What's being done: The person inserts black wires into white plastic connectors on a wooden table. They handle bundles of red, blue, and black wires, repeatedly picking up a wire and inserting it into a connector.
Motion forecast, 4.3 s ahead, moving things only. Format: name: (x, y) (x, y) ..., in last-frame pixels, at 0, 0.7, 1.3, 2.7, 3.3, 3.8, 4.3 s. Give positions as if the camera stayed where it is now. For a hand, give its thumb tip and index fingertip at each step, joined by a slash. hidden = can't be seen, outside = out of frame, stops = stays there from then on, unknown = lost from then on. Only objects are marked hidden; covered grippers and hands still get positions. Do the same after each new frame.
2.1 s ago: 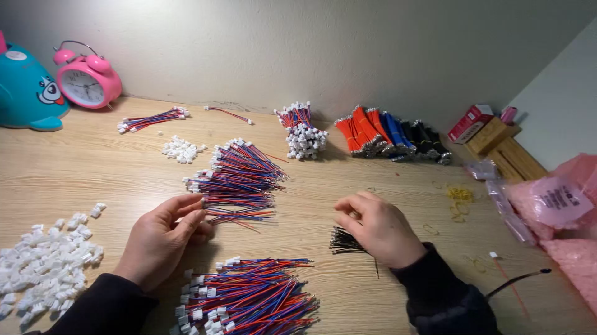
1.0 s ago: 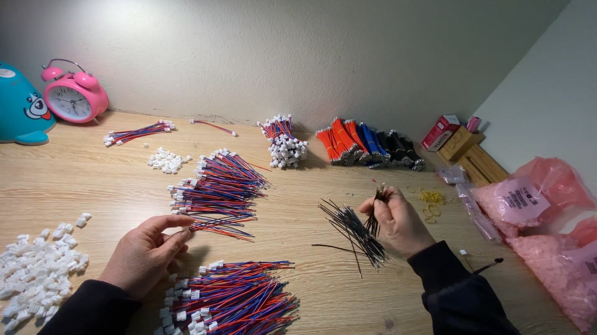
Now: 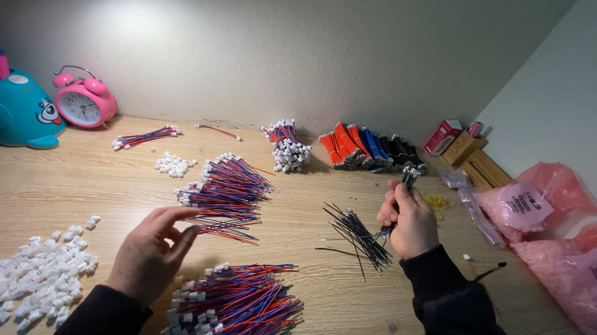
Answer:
bunch of black wires: (398, 203) (331, 180) (309, 186) (235, 216) (232, 223) (232, 220) (228, 226)
white connector with red and blue wires: hidden hidden hidden (231, 249) (215, 237) stops
left hand: (196, 230)/(200, 215) (212, 251)/(226, 245) (186, 237)/(200, 230) (216, 257)/(215, 250) (203, 239)/(206, 230) (203, 239)/(207, 230) (207, 240)/(209, 234)
right hand: (400, 184)/(388, 185) (340, 160)/(326, 157) (299, 179)/(292, 178) (220, 220)/(235, 225) (217, 233)/(228, 235) (218, 232)/(228, 236) (215, 235)/(224, 239)

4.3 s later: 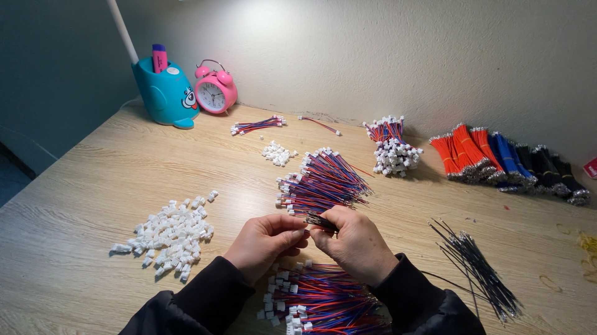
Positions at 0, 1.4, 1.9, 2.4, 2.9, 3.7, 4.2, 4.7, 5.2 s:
bunch of black wires: (326, 224) (335, 219) (335, 221) (334, 220) (333, 220) (329, 221) (325, 224) (366, 196) (326, 223)
white connector with red and blue wires: hidden (325, 244) (317, 239) (314, 228) (312, 228) (311, 227) (310, 231) (324, 222) hidden
left hand: (304, 233)/(306, 227) (308, 237)/(307, 230) (308, 232)/(308, 232) (302, 224)/(307, 220) (304, 226)/(308, 223) (303, 225)/(307, 221) (307, 229)/(310, 228) (292, 220)/(299, 213) (305, 270)/(302, 261)
right hand: (313, 231)/(321, 237) (317, 232)/(327, 235) (313, 232)/(319, 232) (317, 224)/(325, 233) (316, 227)/(326, 235) (316, 226)/(327, 234) (313, 228)/(328, 239) (351, 186)/(348, 200) (311, 229)/(322, 240)

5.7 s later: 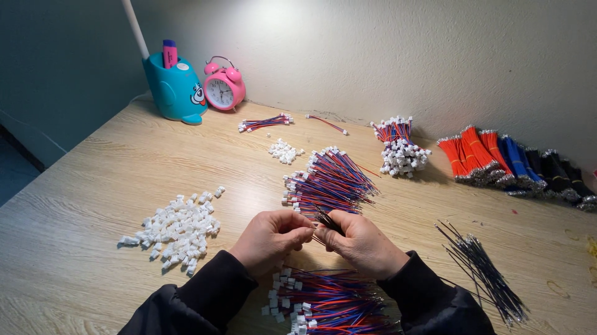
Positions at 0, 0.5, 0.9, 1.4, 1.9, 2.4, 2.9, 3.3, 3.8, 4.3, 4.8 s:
bunch of black wires: (331, 224) (336, 220) (336, 221) (335, 219) (331, 222) (360, 194) (325, 225) (326, 224) stops
white connector with red and blue wires: (320, 241) (318, 231) (318, 233) (316, 227) (316, 229) (324, 225) hidden hidden hidden hidden hidden
white connector with red and blue wires: hidden hidden hidden hidden hidden hidden (308, 267) (321, 246) (319, 241) (312, 230) (313, 231)
left hand: (312, 232)/(313, 232) (307, 227)/(309, 222) (313, 232)/(312, 229) (307, 226)/(309, 223) (312, 231)/(314, 226) (295, 223)/(301, 209) (282, 266)/(286, 256) (299, 233)/(304, 226) (304, 229)/(307, 227) (304, 229)/(307, 219) (307, 230)/(309, 219)
right hand: (315, 231)/(326, 240) (322, 224)/(331, 234) (318, 228)/(321, 231) (319, 225)/(330, 236) (318, 226)/(334, 238) (351, 190)/(341, 196) (310, 232)/(312, 240) (309, 232)/(315, 240) (317, 227)/(334, 236) (317, 228)/(334, 237) (316, 228)/(332, 241)

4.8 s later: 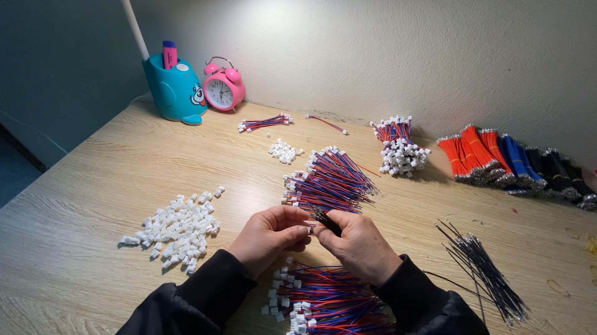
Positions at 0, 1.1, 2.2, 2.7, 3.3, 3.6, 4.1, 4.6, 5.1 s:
bunch of black wires: (329, 223) (326, 216) (322, 226) (331, 220) (328, 220) (328, 219) (327, 222) (326, 222) (357, 190)
white connector with red and blue wires: hidden hidden (320, 261) (314, 258) (312, 234) (310, 232) (311, 231) (312, 231) (324, 230)
left hand: (307, 230)/(309, 218) (302, 248)/(301, 237) (304, 230)/(306, 232) (302, 229)/(308, 225) (302, 230)/(305, 213) (302, 230)/(305, 211) (304, 229)/(304, 213) (308, 228)/(306, 214) (295, 220)/(299, 207)
right hand: (316, 227)/(331, 240) (315, 222)/(319, 230) (309, 237)/(315, 243) (317, 226)/(319, 233) (317, 228)/(329, 237) (318, 228)/(332, 239) (317, 228)/(331, 238) (315, 228)/(324, 239) (350, 191)/(343, 195)

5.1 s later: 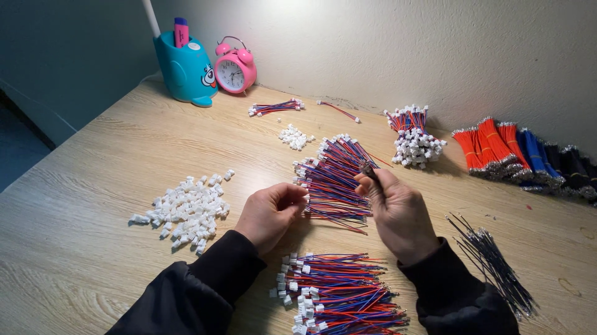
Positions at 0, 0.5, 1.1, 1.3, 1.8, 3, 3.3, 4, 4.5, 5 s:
bunch of black wires: (372, 178) (327, 208) (335, 205) (343, 198) (330, 211) (341, 205) (346, 196) (342, 205) (340, 205) (348, 194)
white connector with red and blue wires: hidden hidden (334, 248) (335, 234) (326, 225) (325, 219) (338, 232) (322, 214) (323, 211) (332, 216)
left hand: (305, 206)/(310, 193) (316, 258)/(317, 253) (312, 244)/(313, 241) (308, 222)/(316, 220) (317, 216)/(317, 214) (317, 209)/(319, 213) (318, 212)/(317, 212) (310, 209)/(310, 198) (314, 211)/(312, 200) (315, 205)/(312, 191)
right hand: (364, 178)/(357, 183) (325, 216)/(328, 227) (328, 215)/(340, 226) (334, 206)/(346, 218) (322, 221)/(334, 233) (323, 213)/(329, 220) (329, 201)/(336, 216) (326, 211)/(340, 223) (328, 211)/(344, 224) (337, 197)/(329, 206)

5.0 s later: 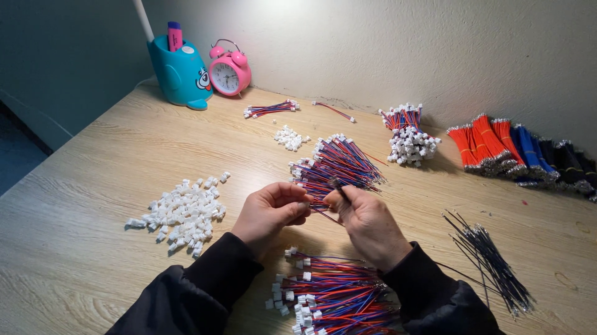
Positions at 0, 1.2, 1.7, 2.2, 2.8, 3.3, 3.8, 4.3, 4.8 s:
bunch of black wires: (341, 193) (332, 209) (334, 209) (333, 212) (330, 213) (339, 195) (352, 186) (336, 210) (337, 210)
white connector with red and blue wires: hidden (320, 229) (315, 221) (314, 218) (313, 219) (326, 223) (332, 229) hidden hidden
white connector with red and blue wires: hidden (319, 235) (322, 234) (323, 240) (324, 248) (330, 244) (332, 245) (322, 228) (321, 227)
left hand: (310, 205)/(307, 191) (303, 219)/(305, 215) (304, 215)/(305, 203) (303, 214)/(305, 201) (307, 217)/(307, 204) (305, 209)/(307, 198) (318, 262)/(311, 253) (311, 218)/(312, 214) (311, 218)/(311, 215)
right hand: (331, 197)/(323, 205) (316, 216)/(327, 227) (319, 214)/(331, 226) (315, 216)/(334, 231) (316, 218)/(336, 231) (329, 198)/(323, 208) (341, 189)/(345, 199) (317, 219)/(326, 226) (316, 220)/(322, 221)

